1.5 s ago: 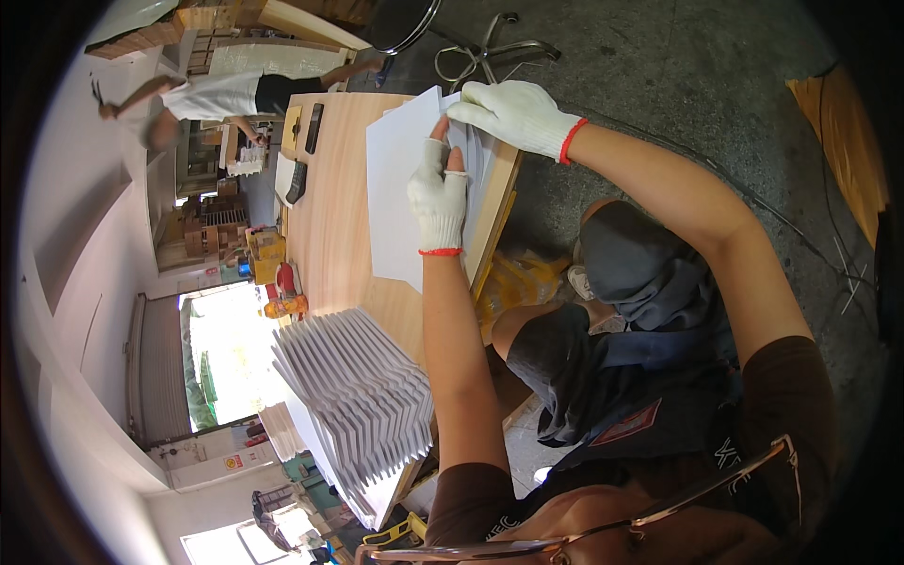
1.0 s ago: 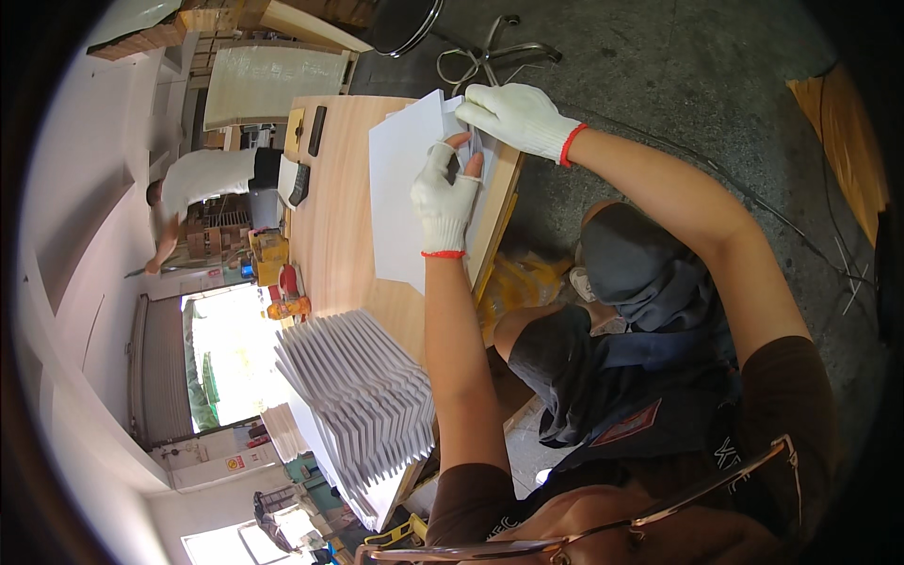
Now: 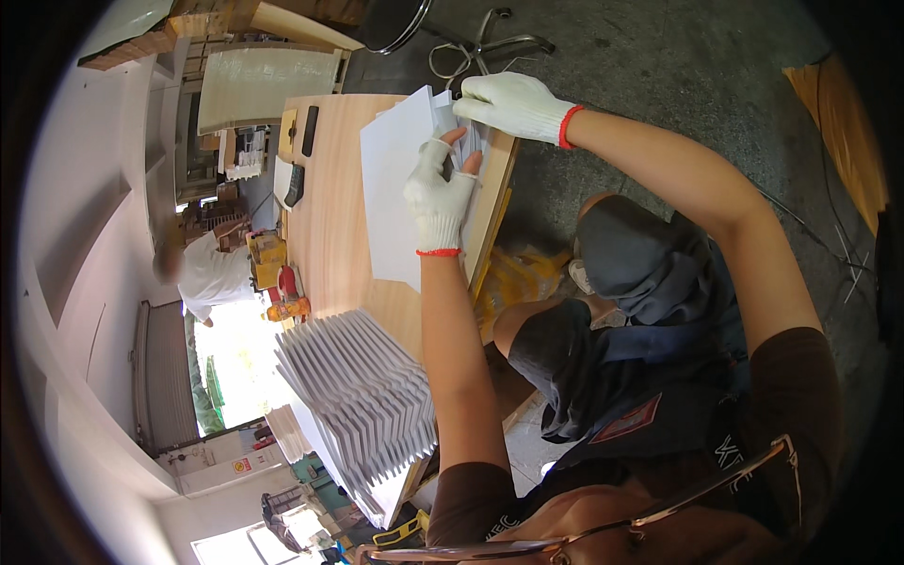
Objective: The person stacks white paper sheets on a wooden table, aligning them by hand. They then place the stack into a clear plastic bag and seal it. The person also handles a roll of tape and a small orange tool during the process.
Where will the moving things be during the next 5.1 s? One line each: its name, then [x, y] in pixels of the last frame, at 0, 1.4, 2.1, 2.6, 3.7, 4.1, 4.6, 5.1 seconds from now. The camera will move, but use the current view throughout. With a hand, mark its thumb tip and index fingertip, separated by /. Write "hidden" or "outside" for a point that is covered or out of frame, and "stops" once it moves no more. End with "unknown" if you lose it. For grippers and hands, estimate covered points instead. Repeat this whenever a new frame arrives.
fanned batch of white paper sheets: [404, 189] [529, 206] [259, 451] [291, 433] [308, 433] stops
left hand: [475, 157]/[460, 132] [511, 294]/[508, 264] [297, 470]/[293, 459] [309, 437]/[310, 430] [432, 324]/[385, 308] [391, 283]/[392, 271] [444, 152]/[444, 145] [452, 154]/[448, 134]
right hand: [463, 108]/[478, 109] [617, 120]/[617, 126] [586, 193]/[568, 214] [608, 180]/[590, 202] [524, 87]/[527, 97] [479, 118]/[490, 107] [480, 113]/[494, 103] [447, 102]/[464, 107]

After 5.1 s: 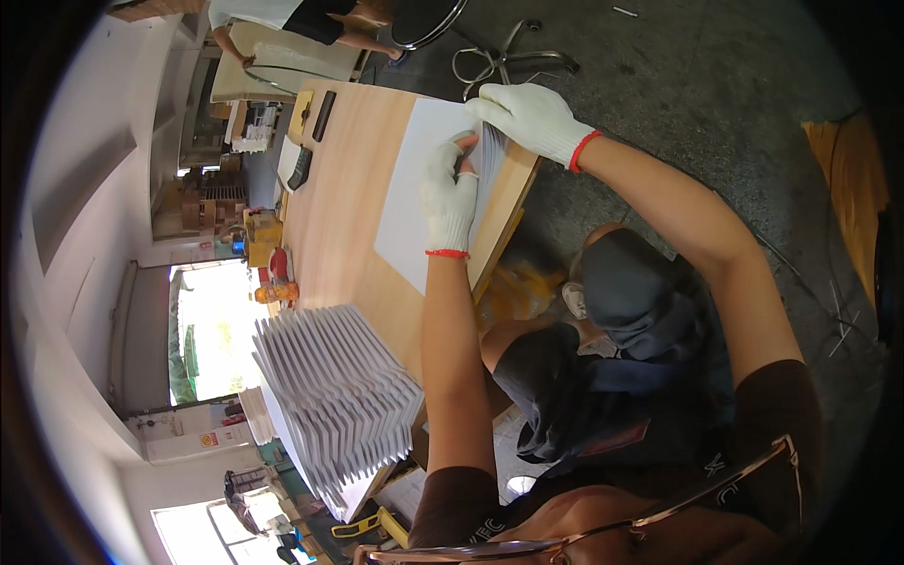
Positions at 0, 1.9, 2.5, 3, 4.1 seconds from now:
right hand: [476, 108]/[491, 115] [480, 109]/[492, 114] [498, 122]/[513, 112] [475, 112]/[491, 115] [502, 127]/[521, 122]

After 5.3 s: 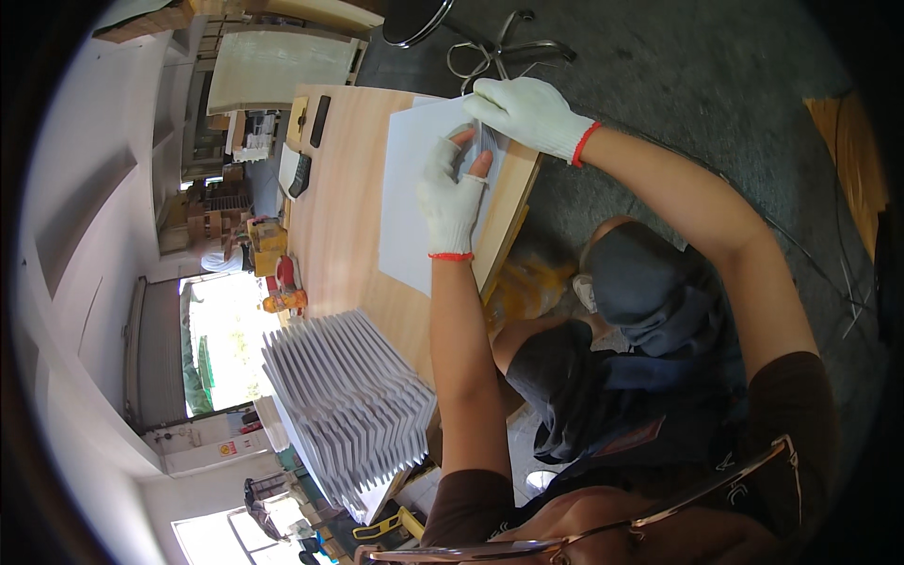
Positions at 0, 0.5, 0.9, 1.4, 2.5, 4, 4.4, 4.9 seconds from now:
left hand: [486, 156]/[470, 134] [474, 155]/[467, 131] [486, 155]/[471, 135] [465, 150]/[469, 130] [470, 152]/[458, 126] [485, 154]/[475, 138] [483, 156]/[471, 136] [463, 149]/[470, 133]
right hand: [474, 104]/[490, 110] [474, 107]/[492, 112] [475, 106]/[493, 111] [490, 116]/[508, 107] [491, 115]/[506, 101] [475, 106]/[494, 110] [473, 106]/[496, 108] [478, 115]/[493, 110]

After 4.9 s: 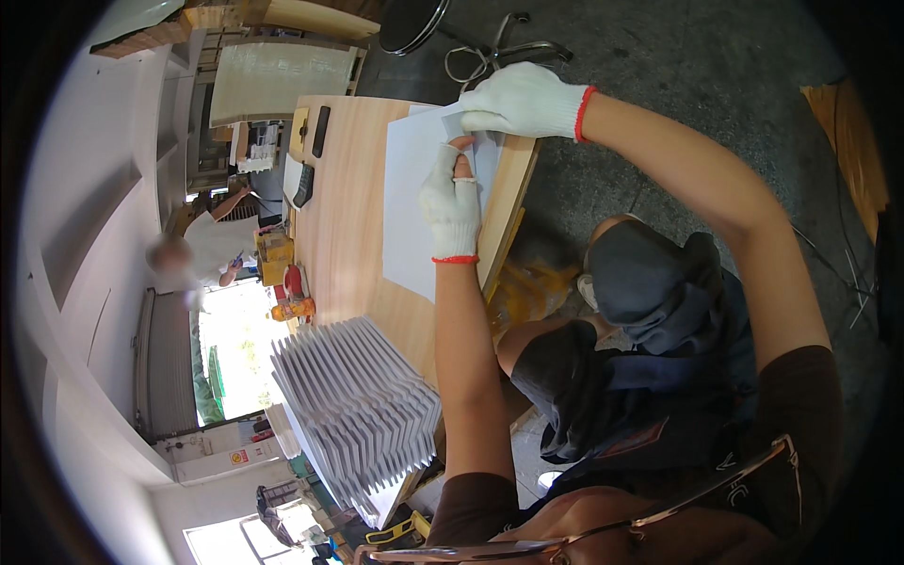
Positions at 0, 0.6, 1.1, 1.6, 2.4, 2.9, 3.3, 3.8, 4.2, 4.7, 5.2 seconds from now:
left hand: [460, 156]/[466, 140] [484, 160]/[469, 145] [464, 157]/[466, 136] [488, 164]/[472, 141] [476, 160]/[466, 131] [470, 158]/[463, 138] [476, 166]/[467, 142] [484, 169]/[469, 149] stops
right hand: [473, 122]/[487, 116] [472, 116]/[484, 117] [474, 118]/[487, 119] [475, 113]/[486, 115] [495, 120]/[514, 116] [489, 123]/[508, 116] [476, 116]/[493, 121] stops

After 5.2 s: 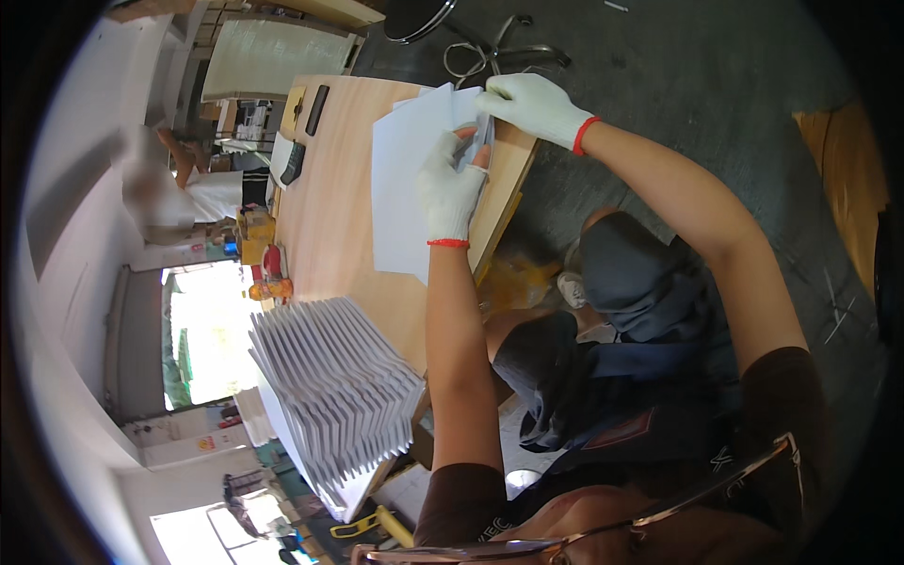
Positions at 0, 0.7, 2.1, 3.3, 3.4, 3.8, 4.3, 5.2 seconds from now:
batch of white paper sheets: [414, 181] [425, 187] [350, 321] [264, 418] [266, 414] [273, 419] stops
left hand: [484, 153]/[471, 135] [410, 154]/[398, 147] [372, 411]/[361, 374] [273, 445]/[282, 423] [276, 456]/[286, 430] [394, 454]/[373, 434] [462, 385]/[422, 371] [446, 389]/[406, 376]
right hand: [482, 102]/[497, 108] [445, 80]/[463, 87] [499, 182]/[479, 215] [503, 280]/[498, 290] [504, 288]/[499, 299] [533, 324]/[526, 334] [561, 321]/[558, 329] [564, 320]/[560, 330]

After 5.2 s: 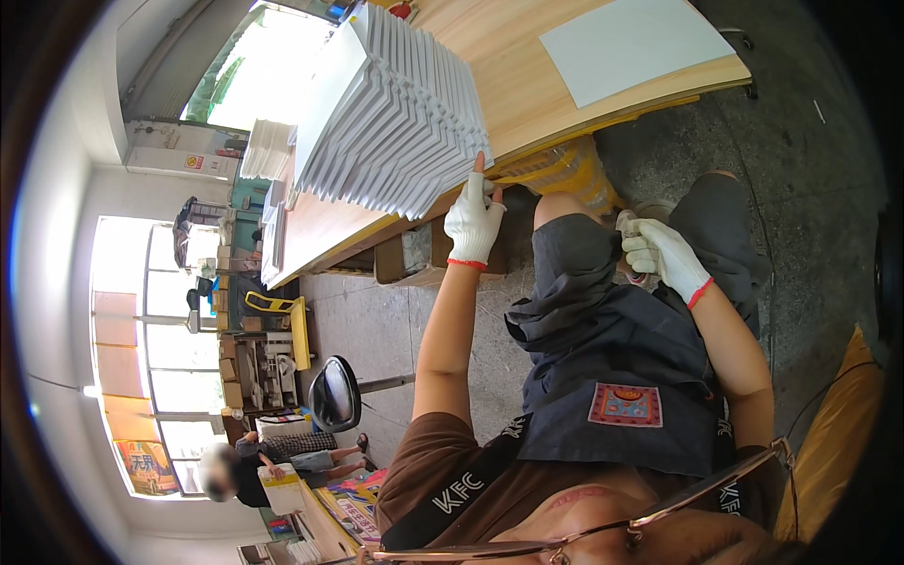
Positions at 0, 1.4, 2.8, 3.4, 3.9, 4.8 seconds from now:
left hand: [496, 197]/[476, 155] [466, 178]/[441, 146] [437, 160]/[408, 125] [425, 150]/[390, 119] [411, 140]/[365, 108] [467, 290]/[454, 271]
right hand: [643, 223]/[632, 229] [643, 224]/[634, 230] [645, 226]/[637, 229] [642, 226]/[638, 230] [643, 226]/[643, 230] [587, 239]/[581, 243]

